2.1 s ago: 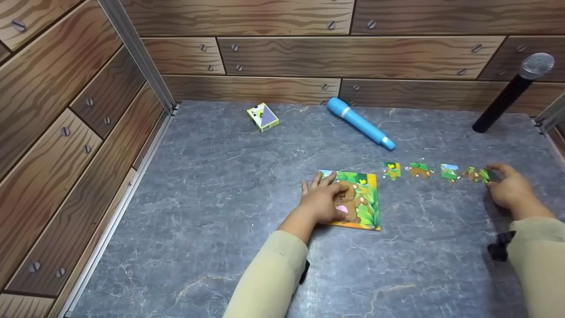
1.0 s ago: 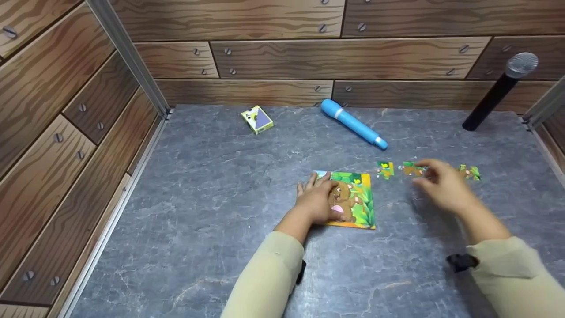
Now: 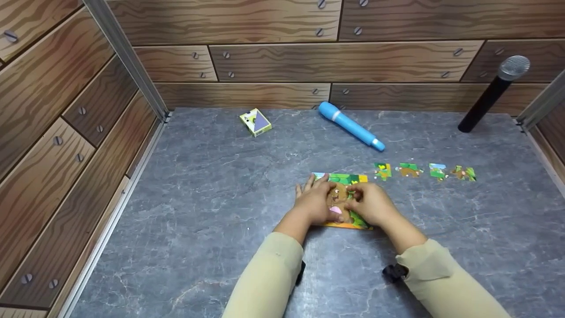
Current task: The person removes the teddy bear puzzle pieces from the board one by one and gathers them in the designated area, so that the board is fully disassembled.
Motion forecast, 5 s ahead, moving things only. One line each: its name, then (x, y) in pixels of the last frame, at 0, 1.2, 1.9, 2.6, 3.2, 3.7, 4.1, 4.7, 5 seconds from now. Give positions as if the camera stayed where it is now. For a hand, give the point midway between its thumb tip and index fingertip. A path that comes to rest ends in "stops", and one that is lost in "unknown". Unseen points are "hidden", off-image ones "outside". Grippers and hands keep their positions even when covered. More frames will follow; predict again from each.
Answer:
brown bear-face puzzle piece: (340, 196) (339, 196) (339, 196) (339, 195) (339, 194) (349, 193) (368, 190) (387, 197) (388, 200)
right hand: (352, 199) (351, 202) (352, 201) (352, 202) (354, 201) (362, 196) (380, 193) (399, 199) (400, 203)

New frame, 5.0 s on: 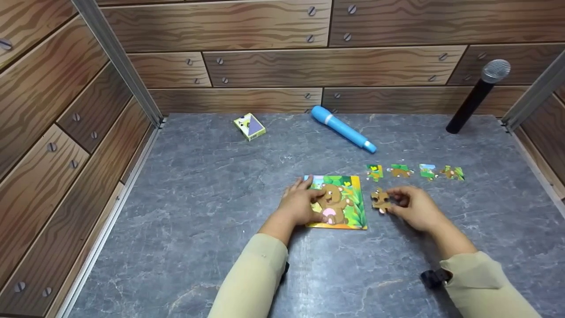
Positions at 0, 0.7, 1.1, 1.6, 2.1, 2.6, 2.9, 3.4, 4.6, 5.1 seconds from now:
right hand: (392, 203) (390, 203) (389, 203) (389, 201) (386, 198) (364, 194) (346, 198) (331, 198) stops

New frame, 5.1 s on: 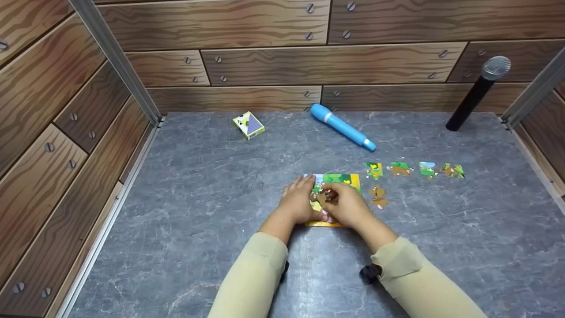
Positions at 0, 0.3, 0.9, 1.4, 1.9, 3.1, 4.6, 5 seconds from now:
brown and yellow puzzle piece: (320, 198) (319, 198) (333, 191) (355, 180) (389, 177) (406, 195) stops
right hand: (330, 200) (331, 200) (344, 195) (367, 183) (400, 180) (416, 196) (414, 194) (400, 192)

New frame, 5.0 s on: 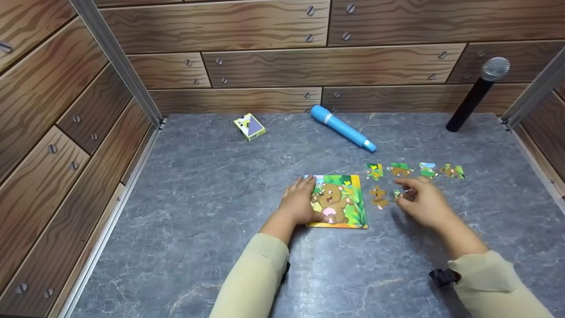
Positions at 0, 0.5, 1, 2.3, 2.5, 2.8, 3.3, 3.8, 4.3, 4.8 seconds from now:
right hand: (400, 193) (375, 202) (361, 213) (361, 219) stops

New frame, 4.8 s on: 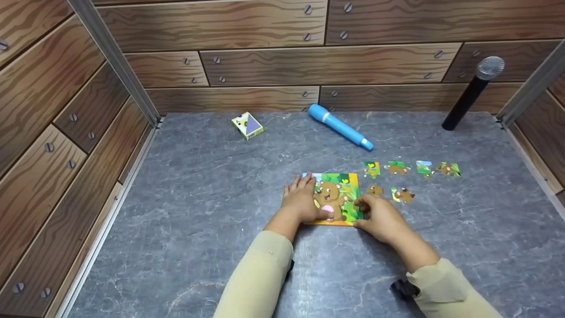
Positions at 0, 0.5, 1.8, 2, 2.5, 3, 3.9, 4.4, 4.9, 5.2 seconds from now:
green leafy puzzle piece: (350, 208) (351, 209) (383, 200) (397, 197) (427, 192) (437, 197) (433, 197) stops
right hand: (360, 217) (362, 217) (393, 204) (406, 201) (434, 196) (445, 200) stops

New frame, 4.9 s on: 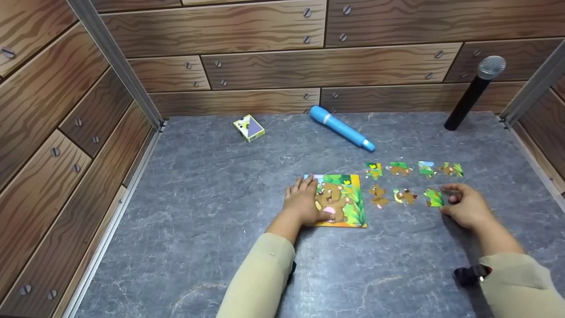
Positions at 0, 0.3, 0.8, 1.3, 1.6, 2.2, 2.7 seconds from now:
right hand: (447, 201) (447, 200) (410, 196) (368, 202) (350, 210) (345, 216) (346, 216)

